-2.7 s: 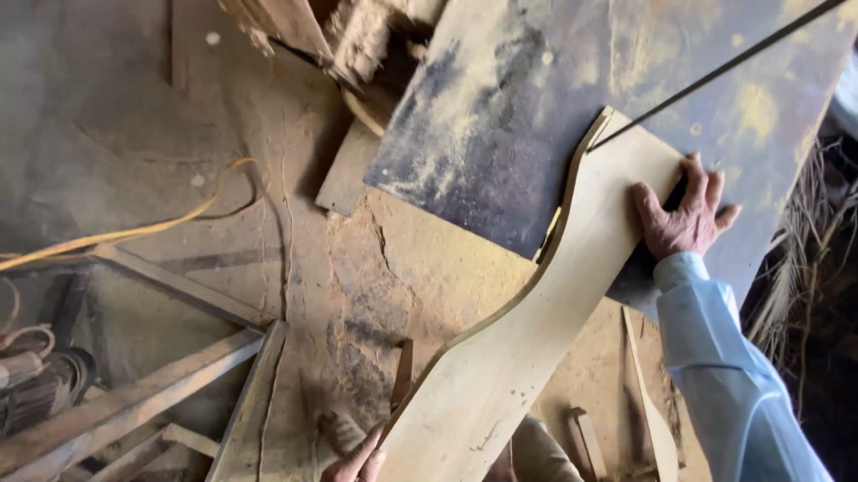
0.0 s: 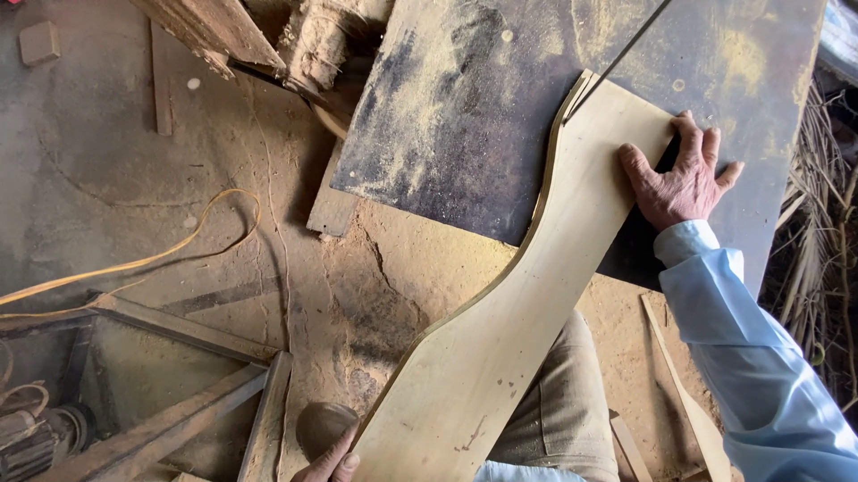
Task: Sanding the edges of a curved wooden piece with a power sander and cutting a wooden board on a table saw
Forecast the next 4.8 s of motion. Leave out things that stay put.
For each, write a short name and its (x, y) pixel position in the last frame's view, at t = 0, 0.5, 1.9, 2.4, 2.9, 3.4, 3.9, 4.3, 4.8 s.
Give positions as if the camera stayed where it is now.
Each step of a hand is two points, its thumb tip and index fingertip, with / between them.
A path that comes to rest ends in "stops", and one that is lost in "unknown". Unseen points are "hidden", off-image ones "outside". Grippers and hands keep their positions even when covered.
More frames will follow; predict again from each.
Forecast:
curved pale wooden board: (517, 301) (520, 297) (515, 277) (507, 278) (506, 275) (507, 274) (509, 272) stops
left hand: (356, 458)/(352, 430) (343, 442)/(342, 417) (322, 419)/(325, 391) (307, 406)/(310, 378) (308, 399)/(311, 372) (309, 400)/(312, 371) (315, 401)/(320, 370) stops
right hand: (626, 149)/(674, 120) (627, 150)/(680, 122) (629, 149)/(678, 130) (629, 153)/(680, 137) (631, 148)/(681, 132) (631, 146)/(682, 129) (632, 143)/(680, 127) stops

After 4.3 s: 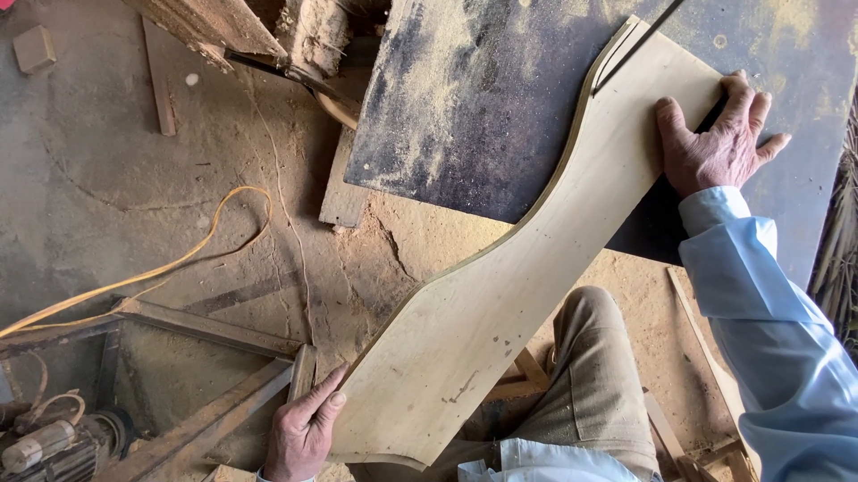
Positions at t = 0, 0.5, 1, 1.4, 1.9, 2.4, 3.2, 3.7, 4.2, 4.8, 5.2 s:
curved pale wooden board: (535, 258) (537, 255) (538, 254) (542, 252) (544, 249) (546, 245) (551, 240) (551, 234) (552, 231) (554, 227) (553, 223)
left hand: (340, 400)/(342, 370) (340, 395)/(342, 365) (344, 395)/(345, 364) (351, 401)/(351, 371) (354, 395)/(354, 365) (354, 391)/(355, 359) (361, 387)/(361, 358) (361, 381)/(361, 353) (363, 379)/(362, 352) (365, 374)/(362, 346) (365, 369)/(363, 342)
right hand: (666, 107)/(717, 87) (667, 102)/(721, 82) (667, 98)/(724, 74) (666, 96)/(724, 69) (667, 90)/(726, 65) (669, 86)/(722, 65) (673, 75)/(729, 52) (674, 73)/(716, 61) (674, 71)/(724, 46) (678, 64)/(727, 41) (678, 59)/(726, 42)

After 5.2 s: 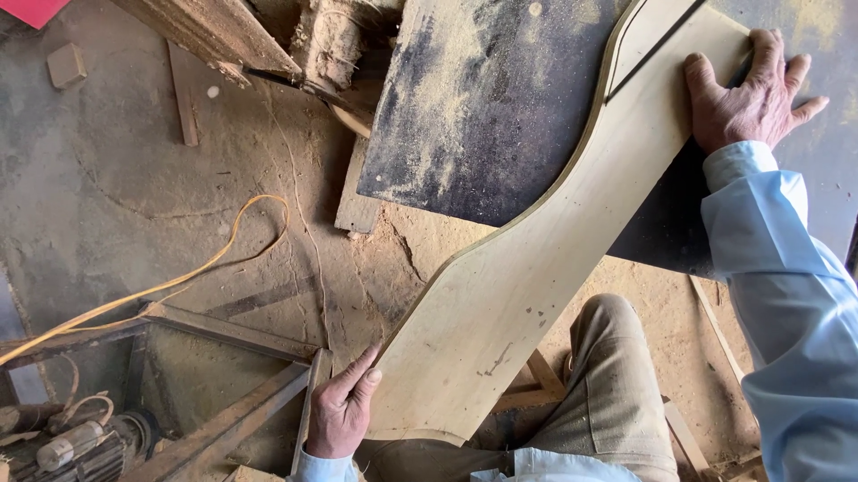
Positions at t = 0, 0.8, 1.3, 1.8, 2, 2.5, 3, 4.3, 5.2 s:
curved pale wooden board: (564, 230) (566, 224) (569, 222) (569, 226) (570, 224) (573, 219) (573, 216) (578, 211) (579, 203)
left hand: (377, 376)/(375, 348) (378, 369)/(376, 344) (386, 371)/(384, 345) (398, 380)/(396, 354) (398, 378)/(398, 351) (400, 375)/(399, 349) (401, 373)/(399, 347) (414, 370)/(411, 347) (437, 412)/(409, 344)
right hand: (693, 62)/(744, 43) (696, 56)/(749, 32) (698, 49)/(759, 17) (662, 130)/(688, 86) (663, 124)/(688, 81) (663, 121)/(690, 78) (663, 129)/(687, 93) (654, 133)/(686, 104) (649, 130)/(685, 101)

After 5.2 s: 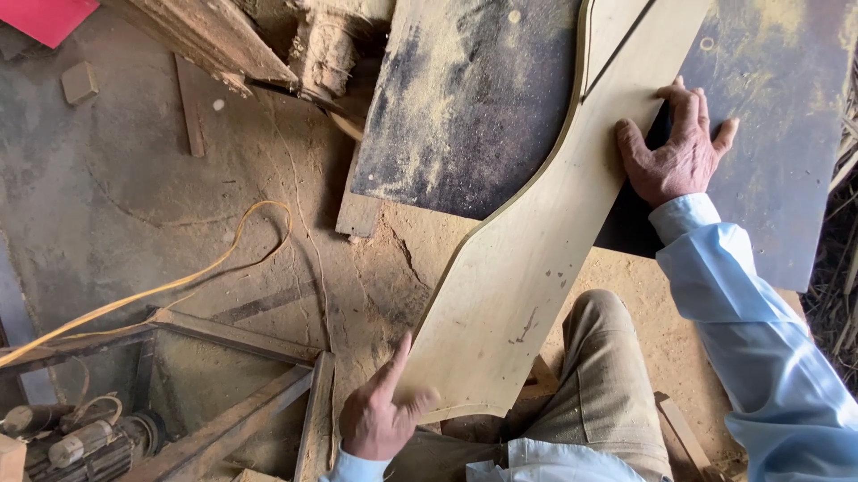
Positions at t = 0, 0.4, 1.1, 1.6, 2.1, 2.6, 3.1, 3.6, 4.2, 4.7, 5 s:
curved pale wooden board: (560, 197) (561, 195) (563, 192) (566, 191) (566, 188) (568, 186) (571, 185) (572, 182) (573, 179) (574, 175) (575, 172)
left hand: (429, 399)/(403, 335) (461, 419)/(411, 339) (470, 413)/(417, 340) (477, 411)/(420, 339) (482, 410)/(425, 338) (486, 407)/(428, 335) (491, 405)/(432, 335) (492, 402)/(432, 332) (496, 398)/(436, 329) (503, 398)/(441, 329) (509, 396)/(446, 328)

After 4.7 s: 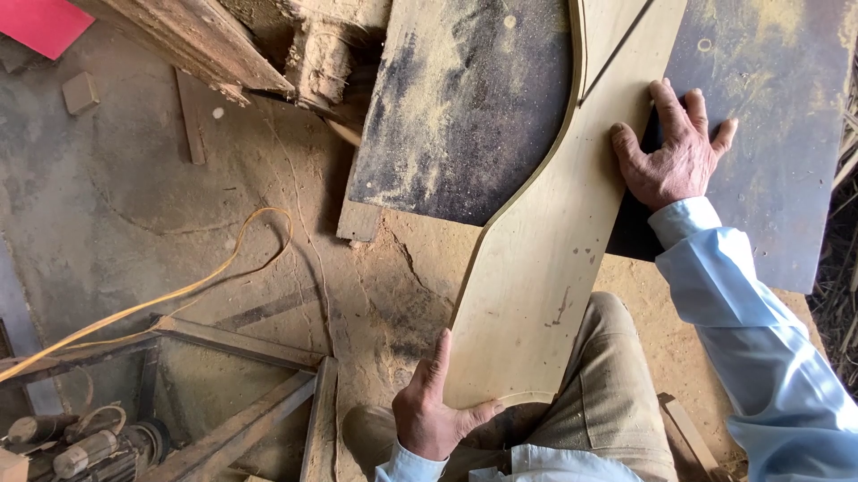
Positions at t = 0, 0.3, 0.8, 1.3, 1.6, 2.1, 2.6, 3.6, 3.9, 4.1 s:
curved pale wooden board: (572, 178) (573, 175) (575, 173) (577, 172) (577, 170) (579, 166) (580, 162) (585, 156) (588, 151) (590, 149)
left hand: (504, 404)/(442, 335) (510, 402)/(446, 334) (518, 399)/(452, 333) (528, 403)/(458, 337) (529, 399)/(458, 332) (534, 395)/(463, 329) (540, 394)/(469, 326) (550, 394)/(478, 326) (558, 387)/(484, 323) (562, 388)/(487, 321)

